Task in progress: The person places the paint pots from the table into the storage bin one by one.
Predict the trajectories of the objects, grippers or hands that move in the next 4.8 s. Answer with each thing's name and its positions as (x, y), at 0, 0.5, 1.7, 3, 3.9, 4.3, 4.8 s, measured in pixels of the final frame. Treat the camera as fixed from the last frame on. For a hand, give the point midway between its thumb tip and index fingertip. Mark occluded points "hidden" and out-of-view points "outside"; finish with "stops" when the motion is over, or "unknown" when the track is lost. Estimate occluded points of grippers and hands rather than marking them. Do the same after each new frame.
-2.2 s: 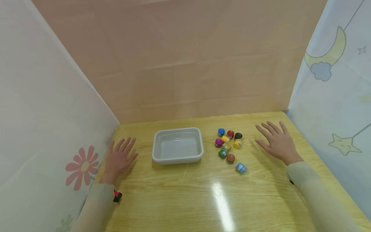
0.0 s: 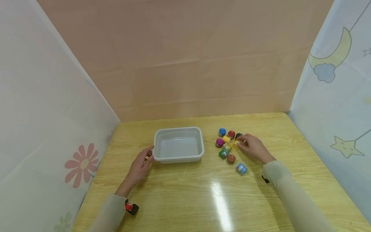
white plastic storage bin: (179, 145) (179, 145) (179, 145) (184, 145) (185, 144) (187, 145) (189, 146)
yellow paint pot: (237, 144) (237, 145) (238, 145) (222, 135) (203, 131) (194, 133) (185, 134)
left hand: (155, 153) (156, 153) (156, 153) (161, 152) (165, 149) (167, 150) (169, 152)
right hand: (241, 144) (241, 145) (243, 147) (226, 137) (206, 132) (196, 132) (187, 134)

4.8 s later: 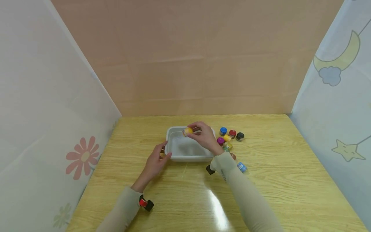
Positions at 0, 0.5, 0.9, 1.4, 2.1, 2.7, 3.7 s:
yellow paint pot: (188, 131) (182, 134) (179, 136) (178, 139) stops
right hand: (190, 132) (183, 134) (180, 137) (179, 140) (179, 142) (180, 141) (181, 141)

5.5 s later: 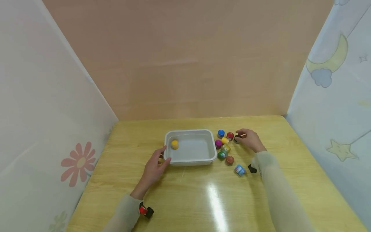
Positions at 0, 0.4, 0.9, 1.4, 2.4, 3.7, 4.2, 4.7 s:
black paint pot: (238, 138) (238, 137) (238, 138) (239, 136) (238, 129) (221, 131) (211, 131) (201, 133)
right hand: (240, 135) (239, 138) (240, 139) (241, 137) (238, 128) (224, 129) (214, 128) (204, 130)

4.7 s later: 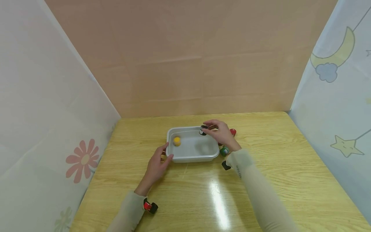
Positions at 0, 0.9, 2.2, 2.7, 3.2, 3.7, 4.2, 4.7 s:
black paint pot: (203, 130) (189, 136) (180, 145) (180, 147) stops
right hand: (206, 128) (191, 134) (181, 145) (180, 148) (179, 148) (179, 148) (180, 147) (183, 144)

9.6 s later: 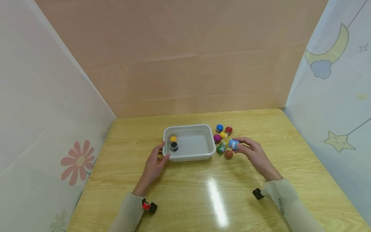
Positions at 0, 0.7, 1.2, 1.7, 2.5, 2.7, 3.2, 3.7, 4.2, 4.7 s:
light blue paint pot: (234, 144) (218, 140) (203, 138) (193, 138) (182, 142) (180, 143) (177, 148) (178, 151) stops
right hand: (240, 143) (223, 138) (207, 136) (197, 137) (185, 140) (182, 143) (179, 148) (179, 150) (178, 153) (177, 154)

